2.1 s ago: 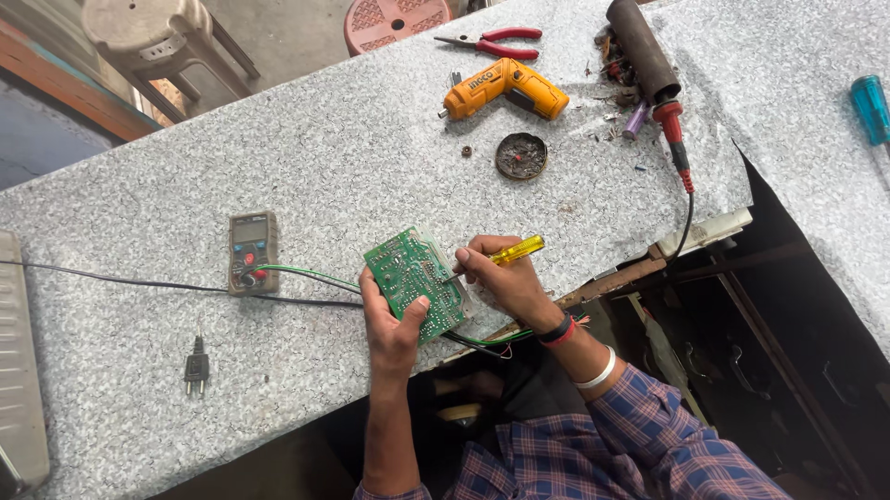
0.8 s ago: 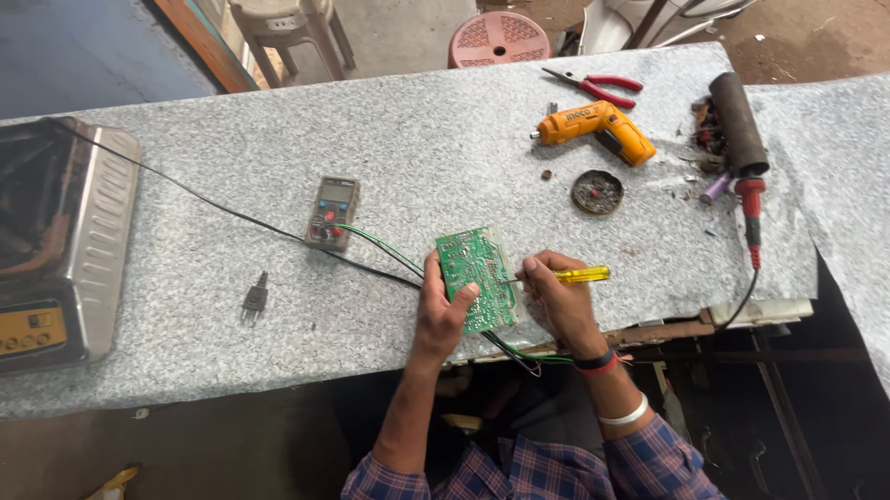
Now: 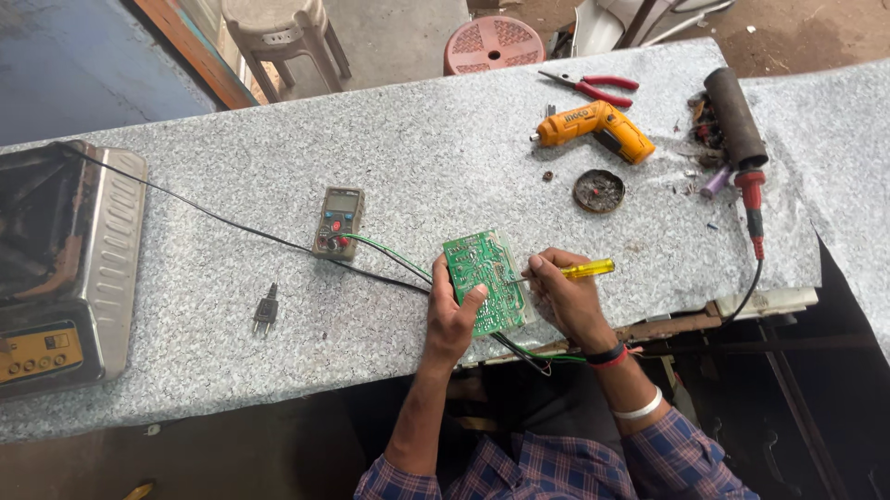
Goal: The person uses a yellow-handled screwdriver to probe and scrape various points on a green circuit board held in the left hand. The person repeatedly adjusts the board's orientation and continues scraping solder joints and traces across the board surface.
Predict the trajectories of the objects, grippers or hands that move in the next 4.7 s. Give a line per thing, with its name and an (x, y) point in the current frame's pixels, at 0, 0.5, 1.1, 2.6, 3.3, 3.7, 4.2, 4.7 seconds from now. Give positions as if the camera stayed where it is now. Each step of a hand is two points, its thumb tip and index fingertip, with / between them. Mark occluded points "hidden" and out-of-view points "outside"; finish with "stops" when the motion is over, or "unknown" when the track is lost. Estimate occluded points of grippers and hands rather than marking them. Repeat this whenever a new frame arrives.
green circuit board: (484, 285) (486, 287) (484, 289) (496, 285) (479, 267) (487, 283) (511, 299) (512, 276)
yellow-handled screwdriver: (570, 272) (573, 278) (571, 281) (570, 287) (582, 286) (571, 307) (595, 307) (608, 288)
left hand: (483, 287)/(466, 251) (485, 290)/(467, 253) (482, 291)/(464, 254) (493, 292)/(467, 250) (473, 294)/(437, 248) (491, 291)/(452, 261) (509, 296)/(477, 280) (469, 283)/(467, 276)
right hand: (535, 259)/(528, 277) (538, 263)/(530, 281) (536, 267)/(527, 286) (523, 281)/(534, 280) (579, 265)/(547, 261) (534, 289)/(526, 284) (564, 278)/(544, 285) (591, 259)/(596, 268)

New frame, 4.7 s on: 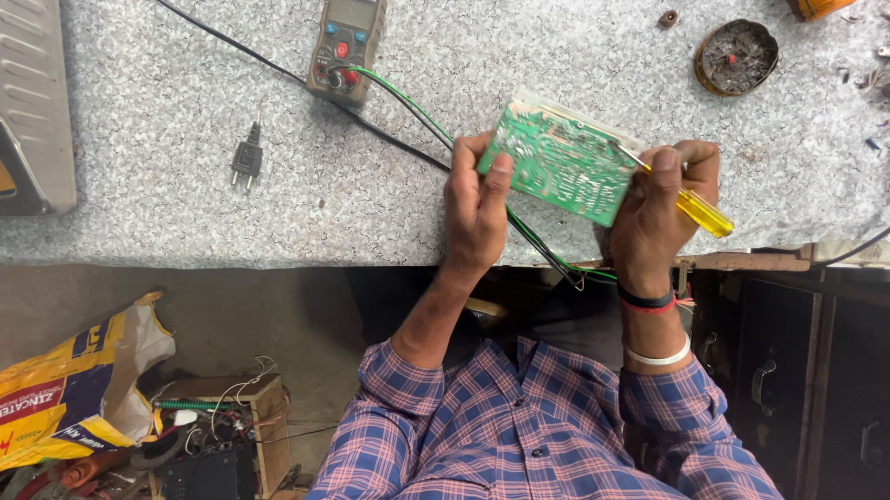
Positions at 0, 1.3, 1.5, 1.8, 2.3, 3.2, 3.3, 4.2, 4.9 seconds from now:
green circuit board: (562, 158) (584, 153) (584, 155) (584, 155) stops
yellow-handled screwdriver: (680, 196) (627, 210) (622, 215) (623, 212) (624, 210) (603, 216) stops
left hand: (507, 158)/(505, 147) (550, 175)/(509, 142) (551, 173)/(535, 127) (547, 171)/(532, 131) stops
right hand: (672, 156)/(672, 167) (600, 190)/(583, 174) (589, 193)/(575, 177) (594, 189)/(576, 173) (595, 185)/(576, 169) (571, 206)/(563, 184) (573, 204)/(563, 182) (566, 207)/(559, 184) (567, 208)/(561, 188)

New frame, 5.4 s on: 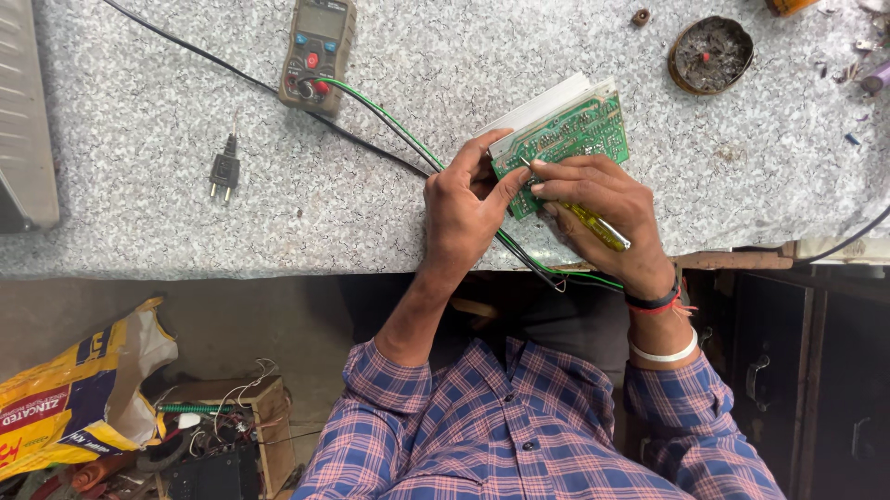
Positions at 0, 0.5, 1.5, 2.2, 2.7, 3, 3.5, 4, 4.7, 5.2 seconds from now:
yellow-handled screwdriver: (580, 214) (580, 206) (581, 205) (581, 209) (582, 210) (583, 211) (585, 211) (584, 213) (597, 191) (589, 184)
left hand: (524, 171)/(507, 130) (525, 166)/(507, 130) (526, 163)/(508, 128) (524, 164)/(508, 133) (526, 168)/(508, 135) (527, 169)/(510, 133) (524, 168)/(503, 142) (526, 167)/(512, 130) (522, 155)/(500, 142) (513, 152)/(496, 133)
right hand: (549, 208)/(540, 191) (545, 201)/(540, 182) (545, 198)/(540, 179) (546, 200)/(543, 183) (549, 204)/(543, 189) (548, 205)/(543, 190) (550, 204)/(544, 187) (552, 210)/(543, 193) (561, 188)/(550, 171) (555, 180)/(543, 166)

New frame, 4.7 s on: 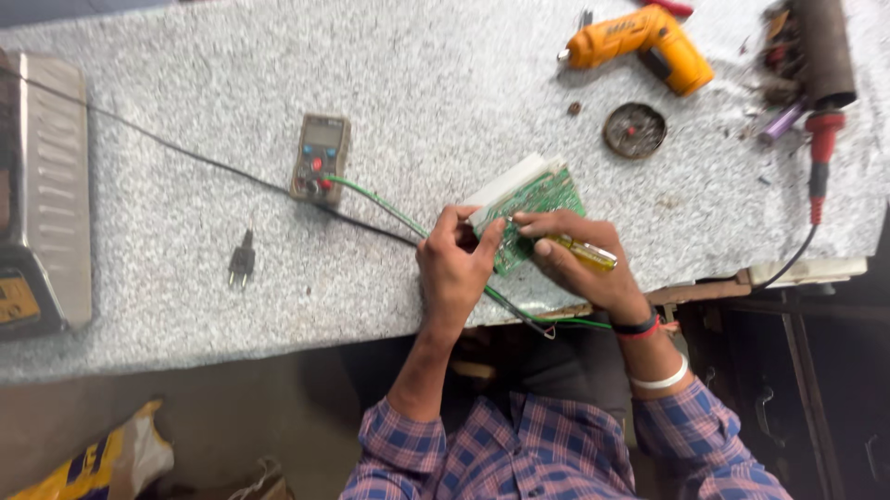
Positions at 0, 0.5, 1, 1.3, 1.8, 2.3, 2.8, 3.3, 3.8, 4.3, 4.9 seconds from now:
green circuit board: (528, 212) (525, 213) (520, 211) (518, 211) (472, 203) (461, 209) (445, 203) (461, 227) (515, 222) (526, 219) (530, 222)
yellow-handled screwdriver: (570, 246) (563, 240) (559, 237) (559, 238) (530, 228) (533, 226) (501, 227) (530, 246) (561, 243) (560, 254) (558, 262)
left hand: (501, 223)/(480, 214) (493, 221)/(476, 207) (489, 221)/(474, 200) (494, 227)/(476, 202) (455, 227)/(430, 193) (430, 220)/(420, 195) (438, 213)/(430, 188) (438, 231)/(427, 211) (480, 223)/(474, 204) (502, 232)/(487, 204) (505, 224)/(493, 204)
right hand: (538, 246)/(527, 233) (532, 240)/(520, 230) (530, 237)/(518, 224) (528, 239)/(517, 225) (501, 228)/(492, 212) (501, 220)/(489, 208) (473, 226)/(461, 219) (500, 244)/(493, 228) (531, 233)/(520, 223) (527, 250)/(525, 223) (522, 250)/(527, 225)

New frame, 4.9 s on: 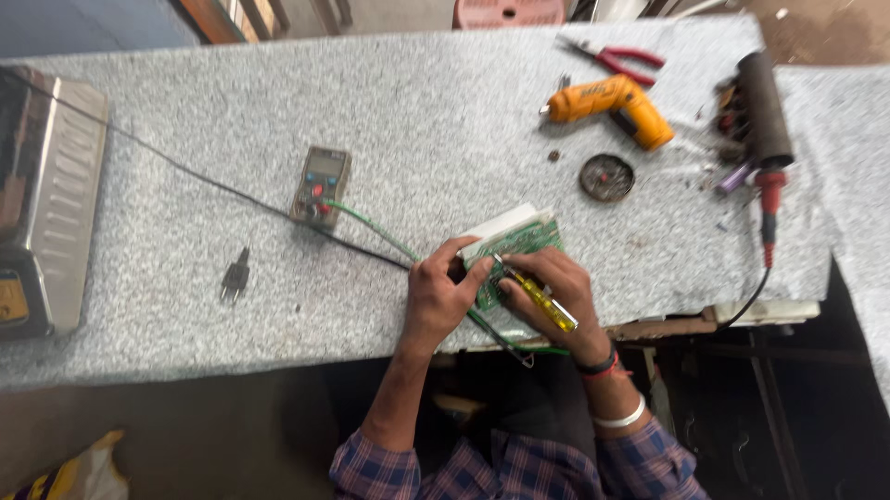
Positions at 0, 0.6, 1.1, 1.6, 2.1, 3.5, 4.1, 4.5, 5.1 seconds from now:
green circuit board: (513, 257) (523, 255) (523, 258) (526, 260) (526, 261) (502, 258) (501, 249) (503, 248) (503, 242)
yellow-handled screwdriver: (538, 296) (555, 296) (546, 305) (546, 306) (546, 306) (580, 254) stops
left hand: (490, 258)/(480, 239) (475, 245)/(479, 240) (475, 249)/(481, 244) (476, 251)/(482, 247) (474, 248)/(480, 245) (459, 253)/(459, 229) (461, 260)/(439, 228) stops
right hand: (505, 283)/(510, 260) (519, 273)/(521, 263) (510, 282)/(512, 272) (511, 281)/(514, 272) (511, 282)/(512, 271) (546, 245)/(558, 227) (543, 241)/(559, 218) stops

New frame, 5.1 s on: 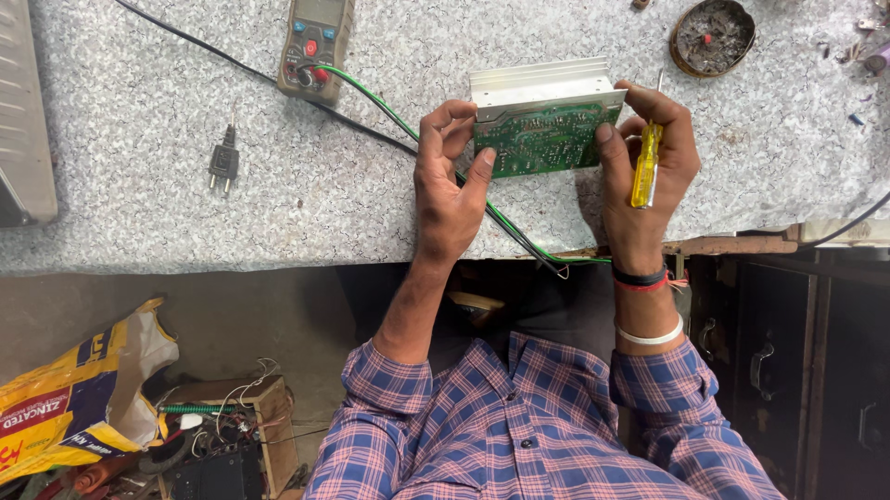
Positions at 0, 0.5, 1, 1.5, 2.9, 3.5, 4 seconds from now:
green circuit board: (547, 128) (546, 127) (548, 131) (564, 138) (569, 148) stops
yellow-handled screwdriver: (649, 147) (643, 150) (642, 146) (625, 186) (598, 197) (589, 209) (600, 198)
left hand: (494, 151)/(471, 111) (497, 151)/(469, 97) (502, 153)/(461, 82) (516, 158)/(505, 115) (522, 167)/(507, 133) stops
right hand: (600, 121)/(628, 96) (600, 123)/(624, 99) (608, 118)/(627, 89) (599, 154)/(586, 139) (562, 169)/(548, 157) (554, 186)/(540, 174) (557, 180)/(557, 165)

